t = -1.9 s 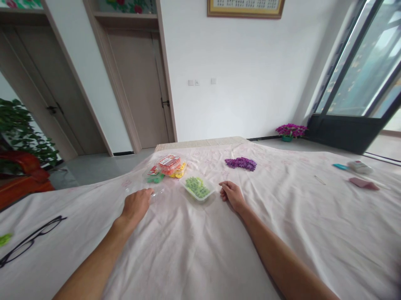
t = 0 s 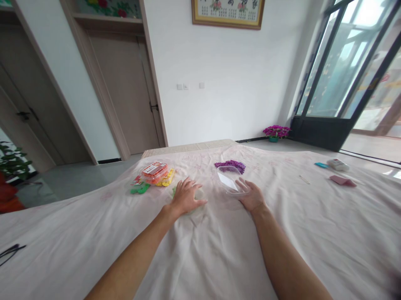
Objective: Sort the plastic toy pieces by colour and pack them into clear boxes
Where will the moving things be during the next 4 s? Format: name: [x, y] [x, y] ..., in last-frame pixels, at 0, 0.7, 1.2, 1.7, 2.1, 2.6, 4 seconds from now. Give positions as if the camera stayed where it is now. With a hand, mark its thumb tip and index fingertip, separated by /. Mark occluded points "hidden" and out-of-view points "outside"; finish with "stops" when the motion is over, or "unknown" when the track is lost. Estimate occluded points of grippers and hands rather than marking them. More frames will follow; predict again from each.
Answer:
clear plastic box: [232, 184] [219, 187] [199, 194] [192, 193] [198, 199] stops
clear plastic lid: [230, 179] [217, 183] [197, 189] [191, 187] [196, 190] [247, 156] hidden
clear box of green pieces: [188, 197] [152, 207] [143, 207] stops
left hand: [204, 201]/[201, 184] [156, 217]/[168, 210] [194, 202]/[189, 191] [187, 195]/[189, 192] stops
right hand: [245, 181]/[240, 178] [233, 183]/[230, 182] [214, 187]/[210, 183] [203, 189]/[206, 173] [201, 185]/[201, 183] [255, 153]/[253, 151] unknown

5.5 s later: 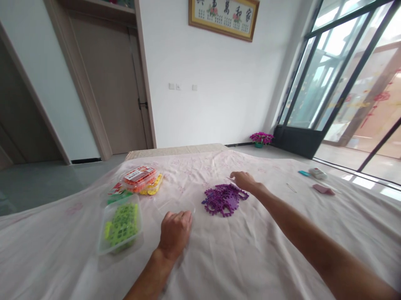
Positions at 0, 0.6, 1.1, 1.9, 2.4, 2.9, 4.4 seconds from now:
clear plastic lid: [234, 181] [221, 176] [227, 181] hidden hidden hidden [232, 189]
pile of purple toy pieces: [224, 199] [212, 210] stops
solid purple gear: hidden hidden hidden hidden hidden [218, 187] [169, 212]
left hand: [190, 217]/[192, 215] [183, 219]/[185, 202] [188, 216]/[190, 210] [181, 212]/[174, 195] [171, 207]/[163, 194] [178, 215]/[168, 193] [178, 216]/[165, 191]
right hand: [237, 180]/[231, 178] [225, 178]/[218, 175] [233, 178]/[226, 173] [222, 195]/[221, 196] [221, 193]/[221, 194] [220, 191]/[220, 180] [206, 191]/[205, 192]

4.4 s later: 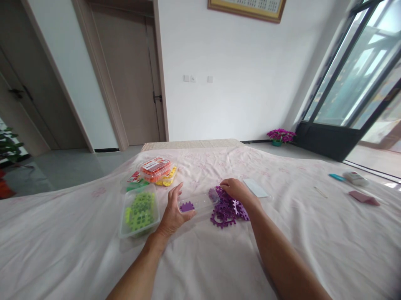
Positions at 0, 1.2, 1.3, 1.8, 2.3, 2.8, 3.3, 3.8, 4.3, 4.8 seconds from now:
small purple toy piece: [222, 187] [201, 208] [201, 208] [201, 211] stops
purple square lattice piece: hidden hidden hidden hidden hidden [225, 194] [217, 179] [205, 200] [200, 201] [201, 200]
right hand: [223, 187]/[221, 188] [208, 203]/[202, 206] [207, 205]/[201, 207] [202, 202]/[191, 204] [213, 184]/[205, 182] [230, 195]/[227, 191] [221, 177]/[217, 176] [207, 193]/[202, 195] [206, 198]/[204, 203] [234, 191]/[228, 185]

